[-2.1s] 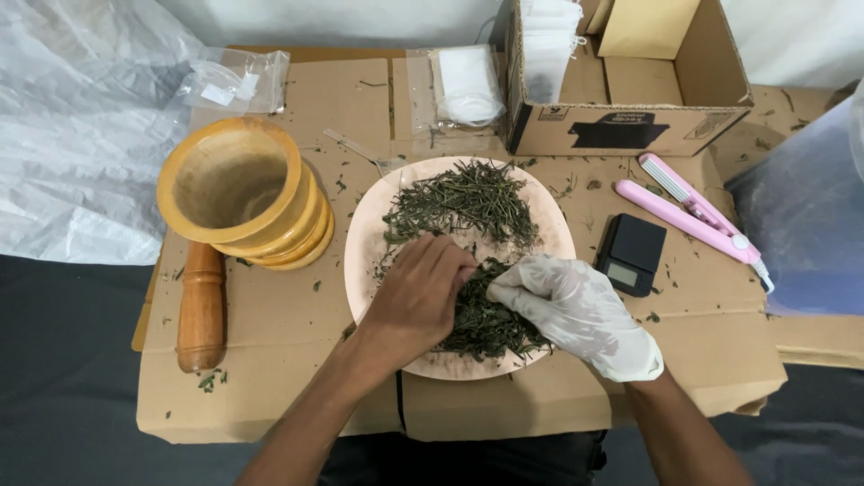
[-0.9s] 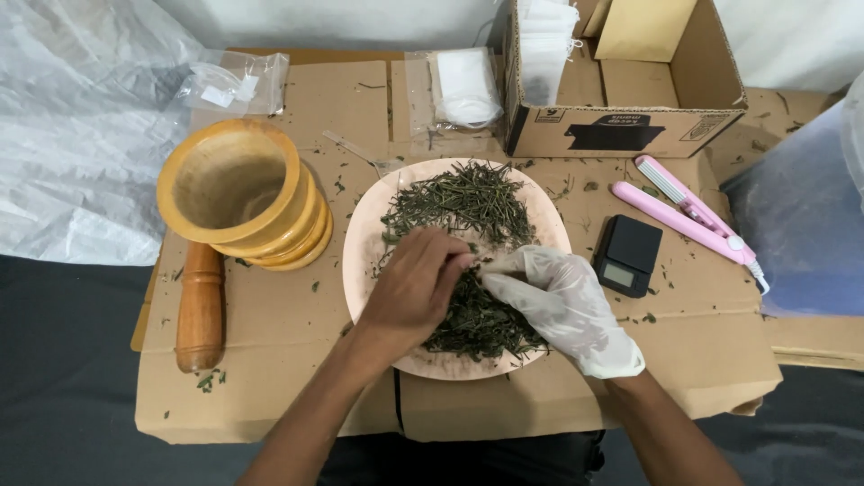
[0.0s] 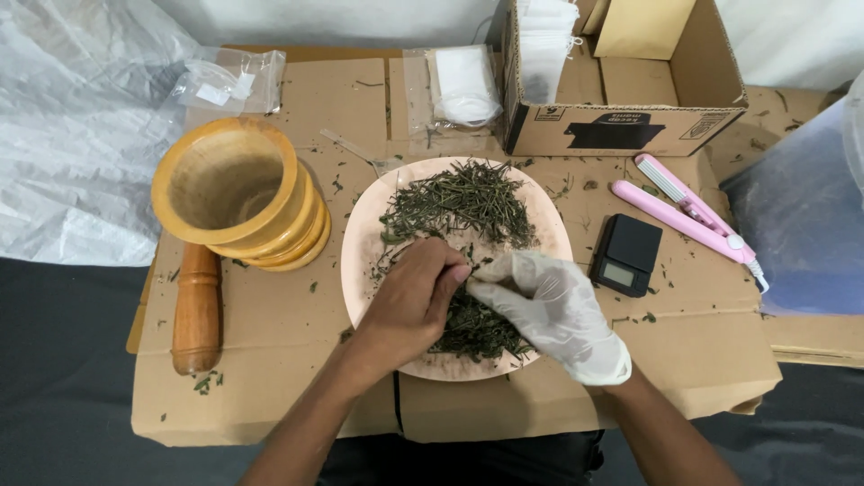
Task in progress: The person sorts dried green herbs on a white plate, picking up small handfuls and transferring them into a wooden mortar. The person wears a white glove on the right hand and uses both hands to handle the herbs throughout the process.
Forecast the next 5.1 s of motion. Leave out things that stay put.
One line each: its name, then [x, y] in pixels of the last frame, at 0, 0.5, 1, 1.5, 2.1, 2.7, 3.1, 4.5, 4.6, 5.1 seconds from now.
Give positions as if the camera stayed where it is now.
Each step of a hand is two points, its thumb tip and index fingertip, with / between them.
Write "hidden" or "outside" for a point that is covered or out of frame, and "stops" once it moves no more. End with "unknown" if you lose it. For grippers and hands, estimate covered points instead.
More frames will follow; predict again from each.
left hand: [466, 271]/[464, 281] [453, 194]/[447, 203] [463, 269]/[462, 267] [450, 282]/[450, 282] [431, 279]/[440, 288] [438, 282]/[446, 287] [446, 280]/[449, 281] [445, 276]/[449, 265] [453, 292]/[458, 287] [464, 310]/[464, 297]
right hand: [468, 291]/[469, 269] [497, 287]/[494, 275] [501, 294]/[499, 271] [516, 309]/[508, 291] [482, 275]/[482, 265] [494, 263]/[483, 252] [492, 242]/[488, 234] [497, 286]/[492, 273] [492, 286]/[485, 273] [486, 298]/[478, 282]

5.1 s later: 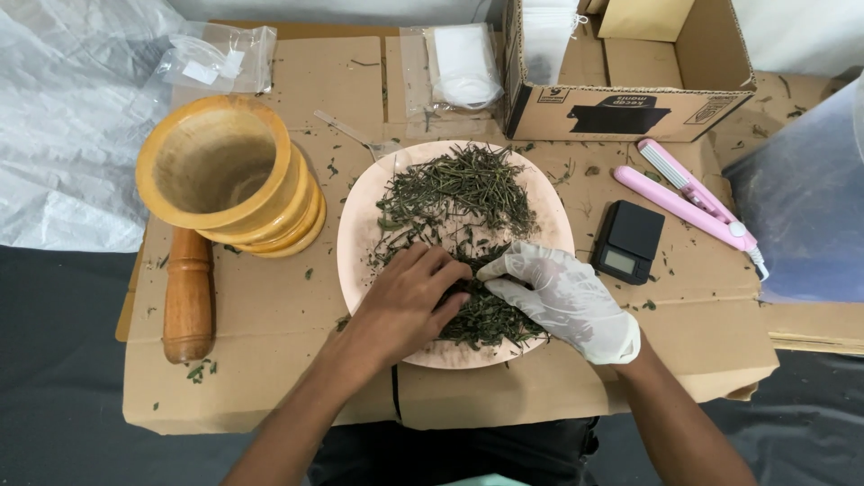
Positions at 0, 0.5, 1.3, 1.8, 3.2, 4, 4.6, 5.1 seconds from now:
left hand: [463, 298]/[463, 284] [454, 281]/[456, 275] [453, 238]/[454, 224] [462, 266]/[464, 258] [466, 272]/[461, 274] [488, 272]/[485, 266] [454, 261]/[456, 258] [450, 275]/[454, 263]
right hand: [485, 286]/[478, 270] [490, 288]/[485, 277] [486, 200]/[484, 188] [490, 257]/[487, 233] [493, 289]/[490, 269] [494, 269]/[488, 261] [513, 235]/[503, 215] [462, 276]/[460, 251]

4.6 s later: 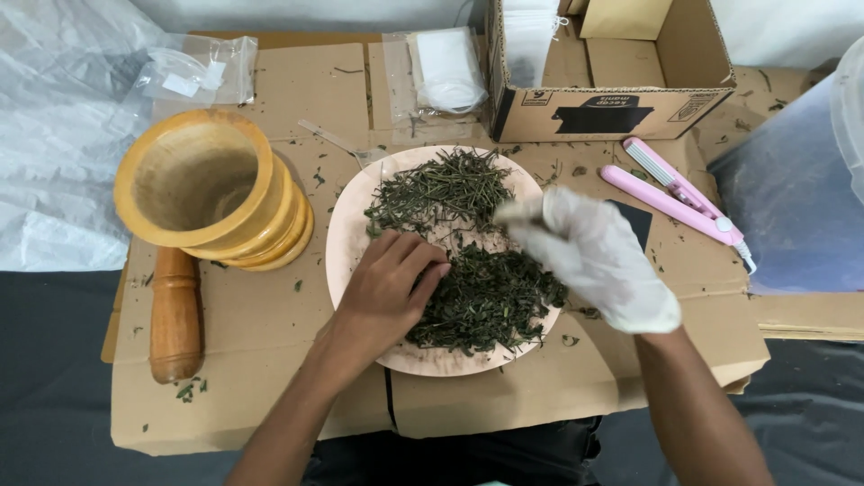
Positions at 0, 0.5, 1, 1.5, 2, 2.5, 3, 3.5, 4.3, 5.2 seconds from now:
small handful of dried green leaves: hidden hidden hidden [481, 244] [493, 242] [489, 238] [510, 231] [499, 232] [505, 234] [514, 229]
left hand: [444, 268]/[446, 264] [441, 281]/[444, 269] [442, 276]/[444, 271] [475, 278]/[455, 245] [452, 274]/[453, 266] [481, 274]/[482, 278] [459, 229]/[452, 209] [484, 256]/[483, 250] [496, 255]/[487, 251] [470, 241]/[463, 244]
right hand: [502, 240]/[491, 220] [453, 282]/[450, 257] [474, 252]/[466, 235] [467, 253]/[469, 229] [483, 242]/[482, 213] [486, 228]/[481, 201] [506, 222]/[508, 199] [493, 224]/[495, 206] [505, 224]/[499, 207] [516, 214]/[512, 197]

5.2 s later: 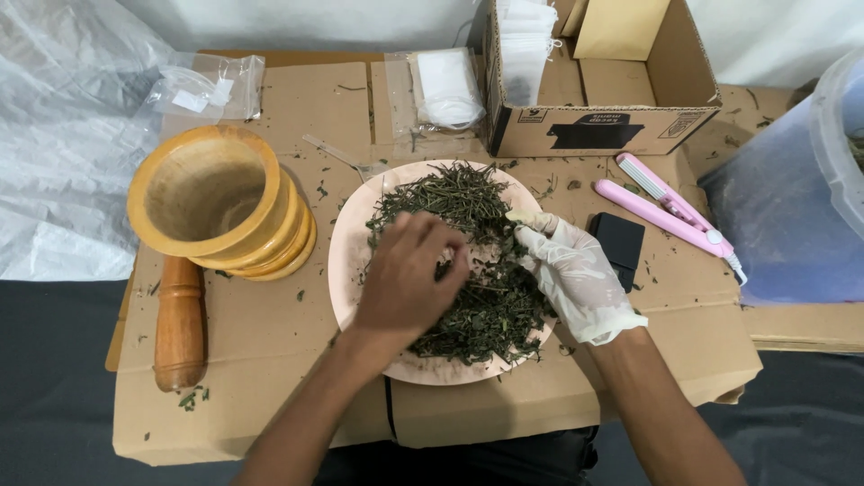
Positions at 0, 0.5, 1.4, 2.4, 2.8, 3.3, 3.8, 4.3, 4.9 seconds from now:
small handful of dried green leaves: [510, 242] [508, 247] [498, 249] [514, 243] [468, 213] [231, 188] [231, 217] stops
left hand: [468, 253]/[462, 256] [500, 279]/[500, 275] [492, 267]/[486, 270] [450, 227]/[447, 219] [408, 261]/[406, 253] [370, 264]/[366, 258] [380, 260]/[383, 254] [460, 271]/[455, 275] [464, 285]/[457, 297]
right hand: [512, 227]/[508, 211] [503, 224]/[498, 210] [498, 241]/[498, 223] [514, 232]/[515, 220] [467, 206]/[465, 192] [210, 174]/[163, 140] [402, 223]/[383, 214] [480, 293]/[488, 279] [488, 262]/[476, 251]

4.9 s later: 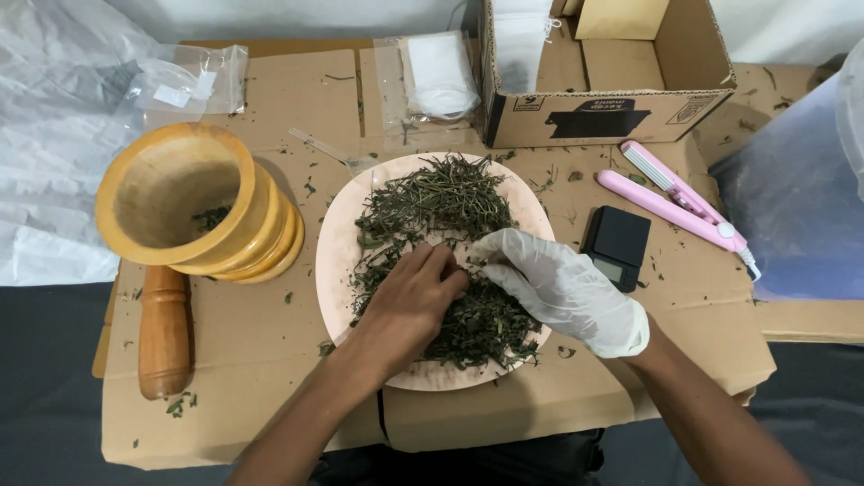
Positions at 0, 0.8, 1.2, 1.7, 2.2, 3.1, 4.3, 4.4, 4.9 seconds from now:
left hand: [457, 286]/[450, 298] [439, 287]/[434, 292] [436, 286]/[436, 291] [427, 285]/[438, 288] [440, 294]/[453, 284] [430, 283]/[440, 268] [454, 297]/[460, 288] [464, 304]/[468, 300] [479, 306]/[478, 308]
right hand: [480, 263]/[467, 251] [470, 293]/[474, 290] [474, 298]/[482, 287] [473, 296]/[479, 288] [479, 288]/[477, 281] [481, 194]/[485, 196] [488, 222]/[496, 212] [504, 263]/[502, 260] [514, 302]/[516, 282]

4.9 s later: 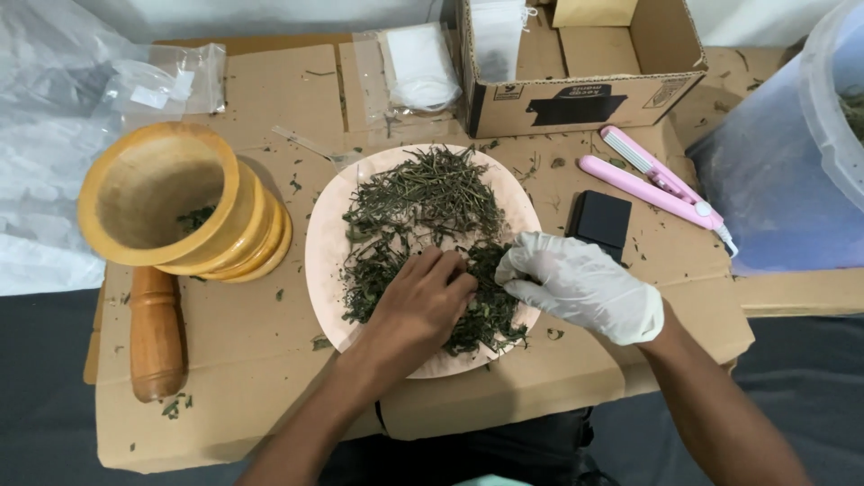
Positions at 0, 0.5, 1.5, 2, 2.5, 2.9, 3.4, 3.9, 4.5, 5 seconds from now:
left hand: [468, 293]/[468, 295] [484, 279]/[481, 261] [457, 265]/[467, 257] [450, 260]/[459, 255] [419, 254]/[426, 251] [432, 236]/[431, 237] [423, 244]/[421, 243] [420, 256]/[423, 255] [422, 268]/[437, 266] [410, 274]/[433, 268]
right hand: [502, 288]/[504, 268] [491, 274]/[492, 260] [481, 258]/[472, 236] [468, 262]/[463, 235] [435, 255]/[425, 230] [432, 245]/[425, 210] [434, 179]/[435, 141] [447, 257]/[447, 243] [460, 258]/[450, 246] [480, 236]/[459, 226]

